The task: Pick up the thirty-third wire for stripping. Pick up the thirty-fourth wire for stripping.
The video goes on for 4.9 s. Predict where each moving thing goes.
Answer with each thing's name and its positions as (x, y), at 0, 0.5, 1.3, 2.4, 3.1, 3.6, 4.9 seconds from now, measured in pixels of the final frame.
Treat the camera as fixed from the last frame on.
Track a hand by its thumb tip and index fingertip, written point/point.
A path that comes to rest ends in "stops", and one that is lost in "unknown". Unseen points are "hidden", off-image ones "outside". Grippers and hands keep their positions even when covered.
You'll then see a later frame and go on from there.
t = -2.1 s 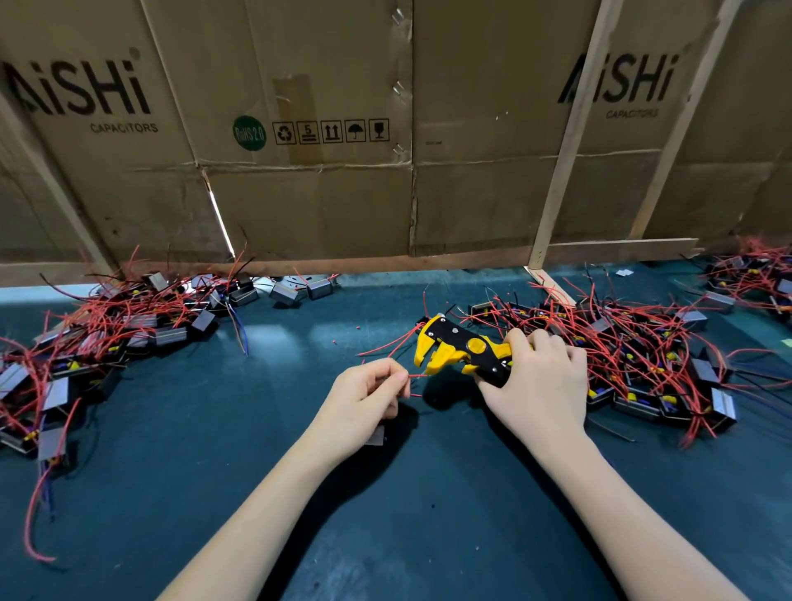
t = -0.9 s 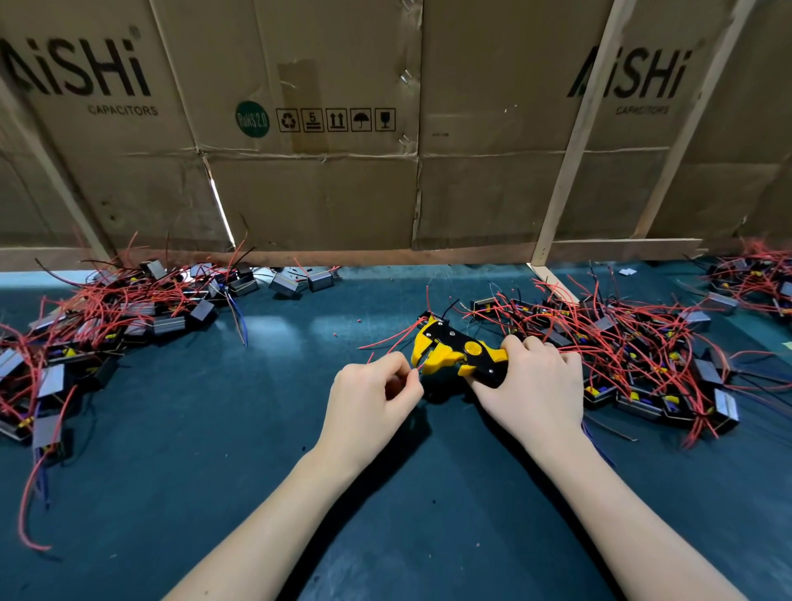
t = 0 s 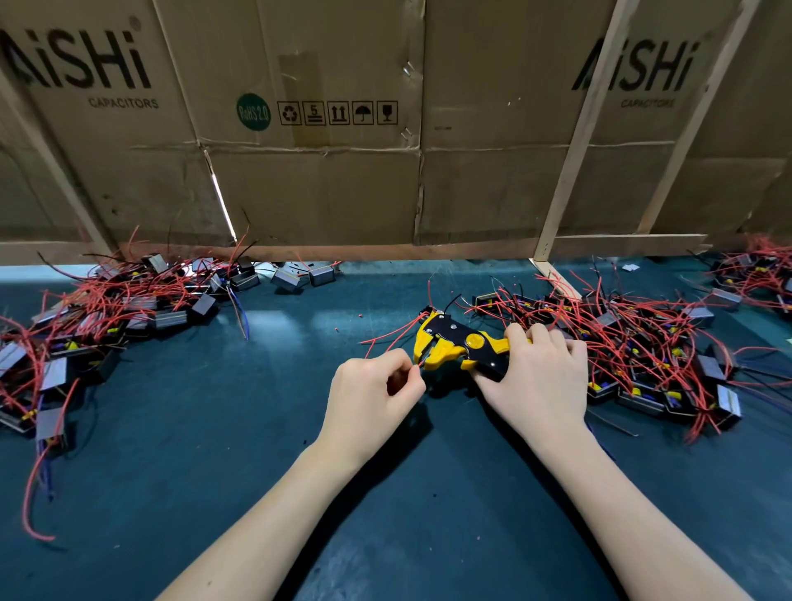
yellow and black wire stripper: (460, 343) (460, 343) (461, 345) (453, 391) (507, 320) (561, 298) (485, 319)
grey capacitor with blue and red wires: (220, 286) (220, 286) (220, 286) (220, 286) (236, 300) (303, 338) (311, 355)
left hand: (414, 368)/(401, 387) (408, 362)/(402, 387) (414, 367)/(405, 391) (269, 330)/(266, 307) (280, 327)/(277, 340) (337, 330)/(331, 329) (316, 374)/(302, 352)
right hand: (472, 370)/(518, 350) (469, 372)/(513, 353) (485, 373)/(516, 371) (463, 417)/(475, 389) (511, 350)/(537, 331) (511, 322)/(500, 336) (465, 358)/(454, 368)

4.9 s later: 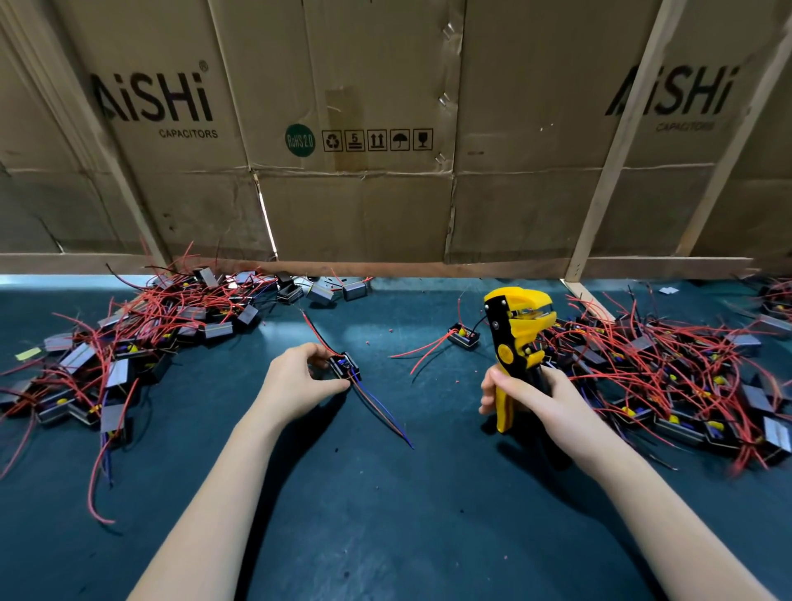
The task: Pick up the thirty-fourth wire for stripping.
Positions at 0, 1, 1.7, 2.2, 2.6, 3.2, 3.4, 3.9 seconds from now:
yellow and black wire stripper: (515, 338) (503, 350) (521, 331) (498, 348) (495, 346) (494, 357) (497, 357) (522, 343)
grey capacitor with blue and red wires: (345, 367) (400, 394) (394, 422) (411, 439) (415, 445) (400, 442) (404, 446) (406, 448)
left hand: (348, 385)/(335, 363) (390, 352)/(393, 356) (422, 364)/(418, 378) (446, 377)/(446, 394) (431, 375)/(429, 393) (436, 384)/(434, 401) (435, 390)/(433, 391) (425, 385)/(423, 379)
right hand: (495, 376)/(484, 386) (486, 391)/(485, 408) (534, 368)/(585, 347) (502, 379)/(554, 371) (501, 372)/(546, 371) (508, 386)/(554, 393) (506, 381)/(551, 390) (525, 367)/(575, 369)

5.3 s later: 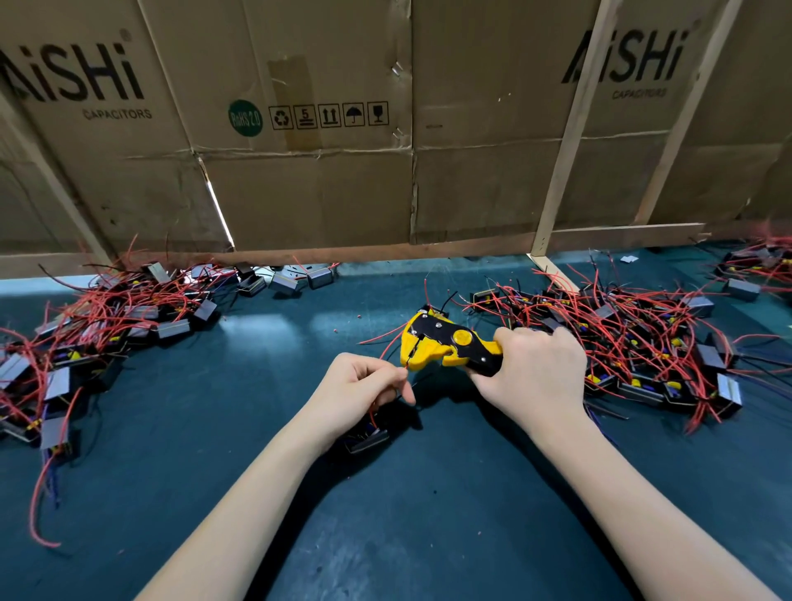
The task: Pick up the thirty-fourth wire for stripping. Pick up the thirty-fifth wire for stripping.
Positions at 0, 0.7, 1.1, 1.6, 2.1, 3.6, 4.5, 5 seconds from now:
yellow and black wire stripper: (448, 343) (495, 311) (419, 400) (455, 342) (483, 326) (485, 321) (478, 323) (497, 316)
grey capacitor with blue and red wires: (366, 439) (427, 381) (458, 327) stops
grey capacitor with red wires: hidden hidden hidden hidden (355, 373) (405, 398) (408, 401) (396, 401)
grey capacitor with red wires: hidden hidden hidden hidden hidden (318, 354) (282, 346) (282, 346)
grey capacitor with red wires: hidden hidden hidden hidden (288, 352) (239, 319) stops
left hand: (405, 368)/(413, 404) (406, 389)/(402, 355) (252, 322)/(239, 296) (200, 337)/(191, 323) (374, 396)/(379, 389) (299, 367)/(322, 352) (397, 393)/(398, 389) (388, 377)/(389, 377)
right hand: (468, 373)/(510, 371) (498, 334)/(536, 321) (432, 414)/(448, 380) (453, 362)/(488, 353) (462, 347)/(483, 356) (485, 344)/(519, 338) (468, 357)/(464, 389) (474, 350)/(475, 363)

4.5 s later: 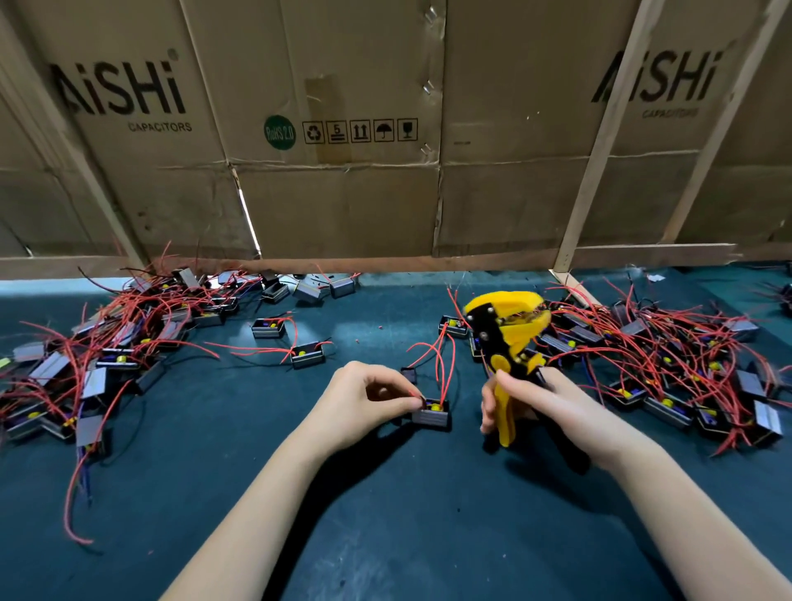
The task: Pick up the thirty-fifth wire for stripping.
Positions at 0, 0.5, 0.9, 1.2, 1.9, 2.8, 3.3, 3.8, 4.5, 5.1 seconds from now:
yellow and black wire stripper: (506, 341) (524, 334) (488, 353) (480, 354) (472, 358) (473, 360) (493, 353) (473, 357) (482, 351) (529, 327)
grey capacitor with red wires: (431, 415) (418, 415) (414, 416) (409, 407) (398, 385) (403, 386) (394, 378) (398, 380) (408, 381) (495, 374)
left hand: (420, 407)/(421, 403) (411, 390)/(412, 391) (420, 380)/(422, 394) (422, 380)/(425, 396) (421, 383)/(414, 376) (426, 387)/(417, 379) (418, 369)/(408, 372) (423, 365)/(412, 372) (440, 372)/(423, 359) (392, 362)/(383, 323)
right hand: (497, 375)/(490, 407) (500, 367)/(499, 380) (489, 377)/(540, 377) (488, 382)/(539, 373) (480, 387)/(531, 371) (487, 386)/(534, 391) (500, 379)/(551, 364) (479, 384)/(527, 375) (492, 380)/(538, 371) (528, 352)/(570, 349)

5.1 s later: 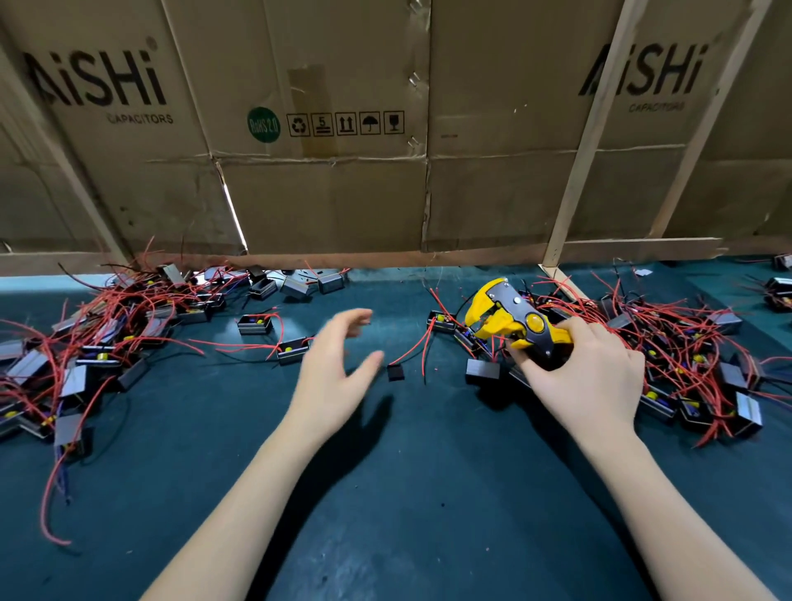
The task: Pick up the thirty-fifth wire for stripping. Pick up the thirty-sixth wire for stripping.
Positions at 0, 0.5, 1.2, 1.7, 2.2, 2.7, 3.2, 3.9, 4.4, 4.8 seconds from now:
yellow and black wire stripper: (516, 321) (496, 331) (484, 343) (462, 349) (465, 348) (467, 349) (459, 350) (458, 352) (472, 344) (458, 350)
grey capacitor with red wires: (293, 351) (304, 353) (405, 403) (400, 396) (390, 417) (392, 397) (387, 386) (390, 391) (399, 391) (406, 401)
left hand: (378, 357)/(369, 318) (315, 361)/(304, 359) (419, 392)/(414, 384) (411, 364)/(425, 391) (424, 395)/(417, 408) (406, 374)/(414, 390) (406, 366)/(411, 375) (406, 373)/(410, 383) (408, 371)/(410, 387) (415, 384)/(419, 398)
right hand: (515, 346)/(556, 343) (497, 357)/(542, 350) (493, 371)/(536, 357) (476, 379)/(514, 367) (477, 373)/(513, 363) (482, 376)/(517, 362) (476, 380)/(512, 368) (475, 380)/(512, 372) (481, 372)/(526, 357) (476, 380)/(513, 356)

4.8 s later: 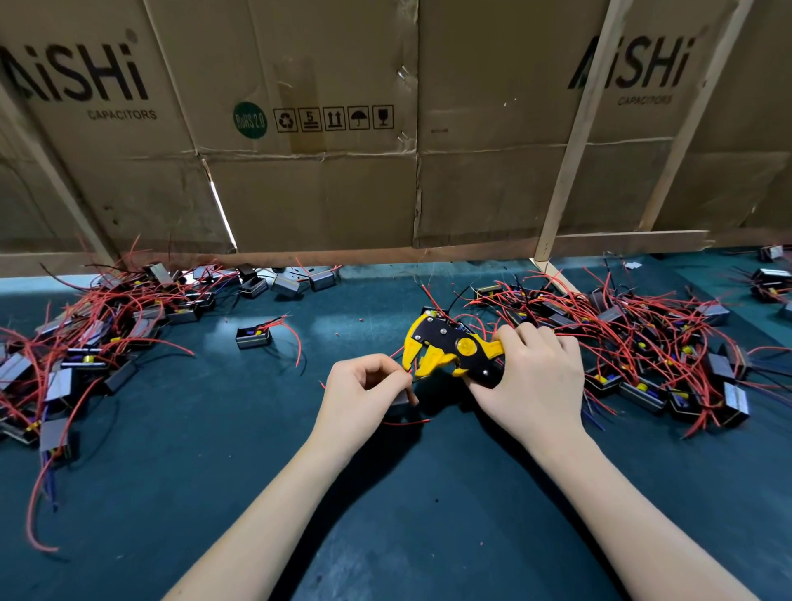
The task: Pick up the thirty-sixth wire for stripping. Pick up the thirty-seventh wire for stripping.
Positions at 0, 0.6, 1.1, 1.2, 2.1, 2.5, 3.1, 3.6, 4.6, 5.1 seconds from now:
yellow and black wire stripper: (450, 346) (452, 348) (489, 327) (474, 335) (408, 405) (530, 301) (446, 356) (494, 323) (479, 345) (480, 347)
grey capacitor with red wires: (398, 398) (395, 402) (414, 404) (414, 404) (523, 380) (520, 380) hidden hidden hidden hidden
grey capacitor with red wires: (254, 337) (254, 337) (254, 337) (254, 337) (331, 371) (343, 379) (348, 376) (356, 389) (360, 401) (361, 402)
left hand: (407, 381)/(412, 395) (409, 381)/(410, 394) (305, 331)/(274, 296) (244, 331)/(202, 297) (340, 361)/(347, 368) (307, 309)/(294, 358) (358, 358)/(351, 353) (390, 358)/(395, 361) (407, 383)/(412, 394) (406, 385)/(413, 396)
right hand: (469, 376)/(505, 351) (472, 378)/(513, 377) (490, 352)/(528, 336) (477, 361)/(508, 337) (437, 418)/(432, 386) (518, 328)/(536, 317) (430, 402)/(428, 390) (485, 350)/(530, 356) (491, 372)/(539, 375) (491, 376)/(541, 371)

